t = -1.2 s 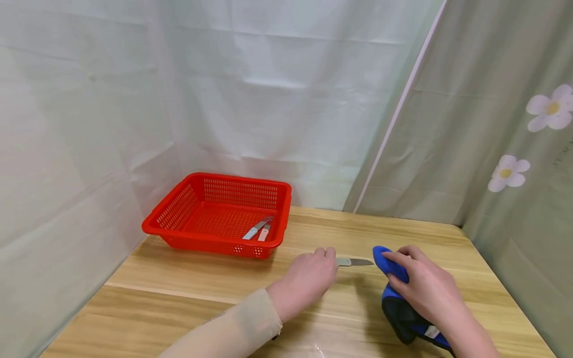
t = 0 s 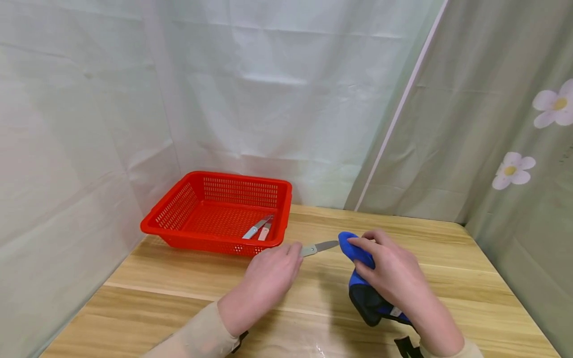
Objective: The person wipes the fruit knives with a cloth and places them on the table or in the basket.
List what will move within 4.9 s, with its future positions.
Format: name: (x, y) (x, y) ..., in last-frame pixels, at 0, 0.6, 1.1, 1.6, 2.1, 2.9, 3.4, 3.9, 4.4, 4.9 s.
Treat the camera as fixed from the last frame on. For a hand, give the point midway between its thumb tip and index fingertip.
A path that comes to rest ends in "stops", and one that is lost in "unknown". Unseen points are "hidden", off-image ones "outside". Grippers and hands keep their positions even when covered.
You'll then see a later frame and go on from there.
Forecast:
blue and black cloth: (364, 282) (346, 278) (340, 281) (341, 283) (345, 281) (353, 279) (358, 277) (361, 274) (342, 281) (339, 283)
right hand: (342, 252) (324, 250) (318, 256) (318, 257) (322, 255) (332, 251) (337, 247) (340, 244) (320, 256) (318, 258)

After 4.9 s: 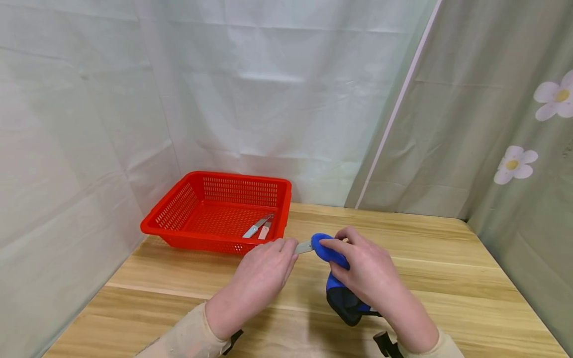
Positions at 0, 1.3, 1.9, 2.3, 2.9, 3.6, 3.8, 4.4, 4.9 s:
blue and black cloth: (338, 280) (352, 276) (357, 274) (361, 273) (359, 272) (355, 273) (353, 274) (347, 276) (339, 280)
left hand: (286, 258) (282, 256) (280, 254) (279, 253) (277, 256) (269, 257) (270, 257) (280, 261) (282, 261)
right hand: (317, 256) (331, 247) (337, 244) (341, 243) (340, 242) (334, 244) (333, 244) (325, 249) (317, 256)

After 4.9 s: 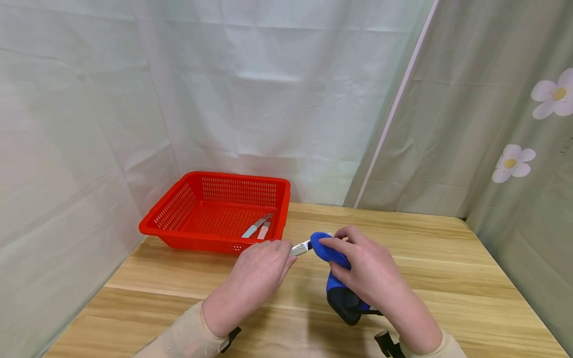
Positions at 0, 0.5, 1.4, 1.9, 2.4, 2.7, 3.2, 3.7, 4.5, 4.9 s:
blue and black cloth: (338, 279) (336, 284) (341, 279) (345, 277) (349, 276) (352, 273) (352, 272) (336, 281) (336, 283) (340, 280)
right hand: (316, 255) (311, 260) (318, 254) (323, 250) (328, 247) (332, 245) (331, 244) (313, 257) (312, 259) (316, 255)

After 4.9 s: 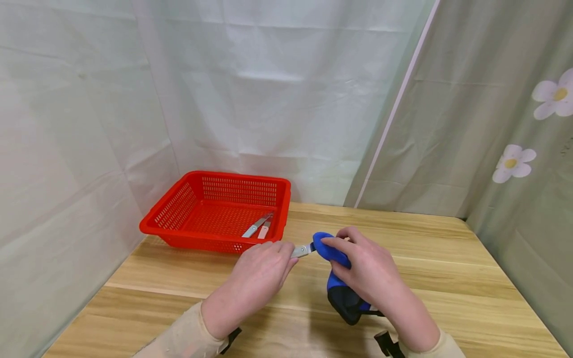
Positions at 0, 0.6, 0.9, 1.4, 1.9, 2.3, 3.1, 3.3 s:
green-handled fruit knife: (302, 251) (302, 249) (302, 249) (301, 248) (295, 242) (288, 231) (256, 207) (252, 204)
blue and black cloth: (340, 279) (347, 276) (350, 274) (356, 273) (362, 271) (360, 269) (350, 273) (346, 273)
left hand: (283, 263) (283, 262) (282, 262) (281, 259) (275, 252) (264, 245) (235, 224) (232, 219)
right hand: (317, 255) (324, 249) (329, 245) (335, 243) (342, 241) (340, 242) (327, 250) (323, 250)

